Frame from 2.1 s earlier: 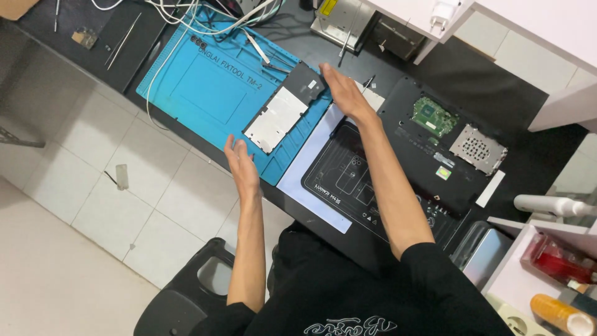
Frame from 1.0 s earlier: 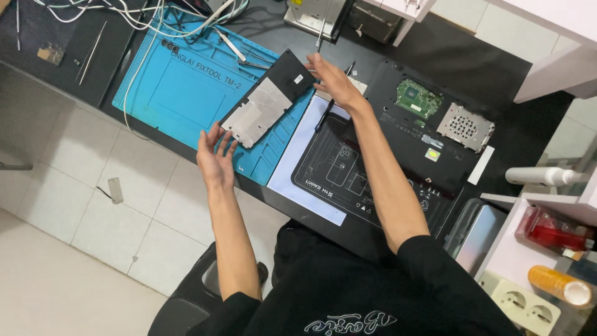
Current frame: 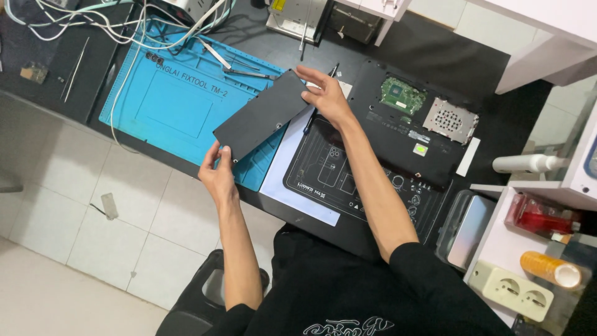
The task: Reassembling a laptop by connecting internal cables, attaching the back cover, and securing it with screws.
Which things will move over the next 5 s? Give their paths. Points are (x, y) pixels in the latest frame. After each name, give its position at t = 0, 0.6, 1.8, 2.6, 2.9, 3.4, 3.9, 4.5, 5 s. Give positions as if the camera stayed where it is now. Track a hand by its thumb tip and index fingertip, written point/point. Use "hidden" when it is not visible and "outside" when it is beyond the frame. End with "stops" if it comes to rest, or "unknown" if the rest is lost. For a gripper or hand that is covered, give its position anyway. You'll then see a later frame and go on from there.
black laptop access cover: (263, 116) (358, 87) (432, 114) (432, 117) (431, 117) (429, 117) stops
left hand: (227, 148)/(219, 141) (302, 91)/(301, 82) (395, 93)/(401, 73) (397, 94)/(402, 77) (396, 95)/(400, 78) (395, 96)/(399, 81) (394, 98)/(398, 83) (395, 100)/(399, 82) (379, 99)/(396, 82)
right hand: (304, 96)/(298, 66) (412, 100)/(428, 64) (479, 139)/(497, 124) (480, 140)/(495, 119) (479, 140)/(492, 120) (472, 142)/(483, 121) (474, 137)/(481, 120) (462, 135)/(479, 119) (447, 136)/(474, 118)

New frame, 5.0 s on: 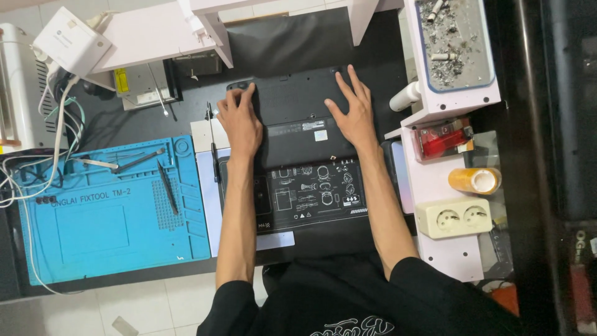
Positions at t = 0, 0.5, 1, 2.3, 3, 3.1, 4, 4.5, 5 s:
left hand: (248, 109)/(250, 86) (258, 121)/(253, 87) (257, 125)/(255, 88) (285, 118)/(282, 88) (306, 116)/(305, 85) (313, 112)/(309, 81) (331, 112)/(336, 82) (346, 113)/(352, 80) (350, 112)/(357, 82)
right hand: (327, 104)/(338, 74) (326, 104)/(338, 75) (326, 104)/(338, 74) (327, 103)/(337, 75) (328, 103)/(339, 76) (329, 104)/(338, 76) (348, 95)/(354, 74) (360, 92)/(367, 73) (365, 91)/(373, 70)

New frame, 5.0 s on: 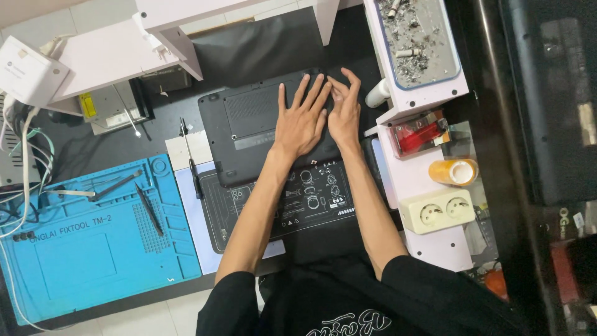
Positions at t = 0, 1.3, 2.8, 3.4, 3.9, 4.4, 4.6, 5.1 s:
black laptop access cover: (272, 108) (273, 109) (272, 124) stops
black laptop: (271, 128) (270, 129) (269, 144) stops
black-handled screwdriver: (191, 160) (191, 160) (191, 160) (191, 160) (191, 160) (174, 172) (178, 168) (179, 174)
left hand: (325, 114)/(328, 84) (251, 126)/(232, 102) (176, 166)/(193, 133) (186, 169)/(198, 141) (185, 195)/(185, 161) (192, 175)/(190, 167) (194, 173)/(186, 175) (191, 168)/(187, 169)
right hand: (338, 92)/(344, 69) (311, 103)/(325, 76) (360, 110)/(336, 84) (355, 115)/(338, 90) (346, 117)/(335, 92) (339, 116)/(337, 92) (292, 140)/(301, 102) (271, 156)/(273, 115)

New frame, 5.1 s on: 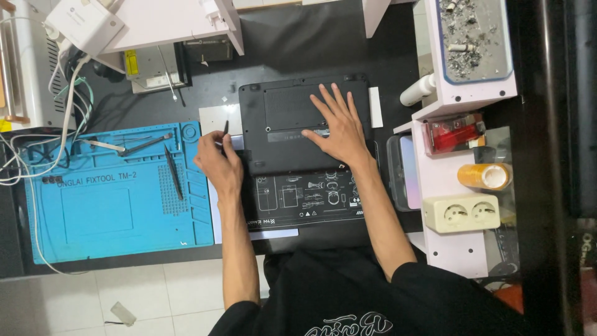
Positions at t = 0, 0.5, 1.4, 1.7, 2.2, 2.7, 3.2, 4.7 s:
black-handled screwdriver: (225, 133) (286, 122) (288, 120) (293, 112) (298, 110) (299, 111) (305, 112) (296, 110)
left hand: (225, 137)/(220, 137) (264, 129)/(263, 124) (267, 126)/(265, 119) (266, 118)/(265, 109) (269, 118)/(269, 110) (270, 118)/(270, 110) (273, 118)/(271, 110) (263, 115)/(261, 108)
right hand: (303, 136)/(312, 96) (322, 118)/(321, 110) (332, 110)/(332, 105) (338, 108)/(339, 99) (336, 113)/(336, 103) (335, 115)/(334, 105) (339, 111)/(337, 106) (340, 109)/(343, 106)

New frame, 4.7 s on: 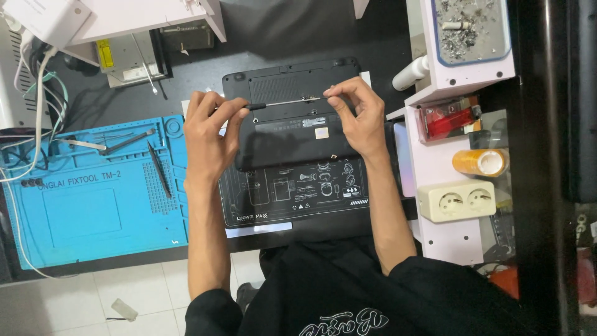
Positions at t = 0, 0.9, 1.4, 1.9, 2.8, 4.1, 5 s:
black-handled screwdriver: (265, 105) (258, 105) (241, 106) (247, 149) (270, 158) hidden hidden
left hand: (246, 109)/(243, 101) (240, 111)/(240, 102) (221, 112)/(219, 105) (225, 156)/(233, 148) (250, 168)/(253, 162) (265, 170)/(265, 162) (275, 169)/(274, 162)
right hand: (328, 98)/(331, 95) (319, 104)/(322, 88) (299, 135)/(313, 82) (286, 172)/(275, 138) (284, 169)/(276, 137) (285, 166)/(277, 139) (297, 161)/(280, 142)

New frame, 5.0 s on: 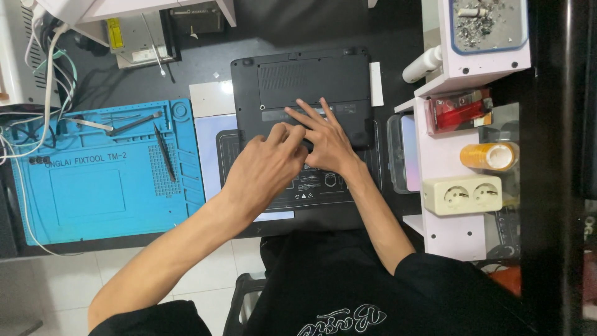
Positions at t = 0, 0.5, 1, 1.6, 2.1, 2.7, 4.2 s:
left hand: (281, 159)/(280, 153) (276, 159)/(275, 152) (278, 156)/(277, 153) (271, 160)/(265, 157) (259, 160)/(270, 141) (242, 145)/(227, 147) (250, 164)/(259, 147)

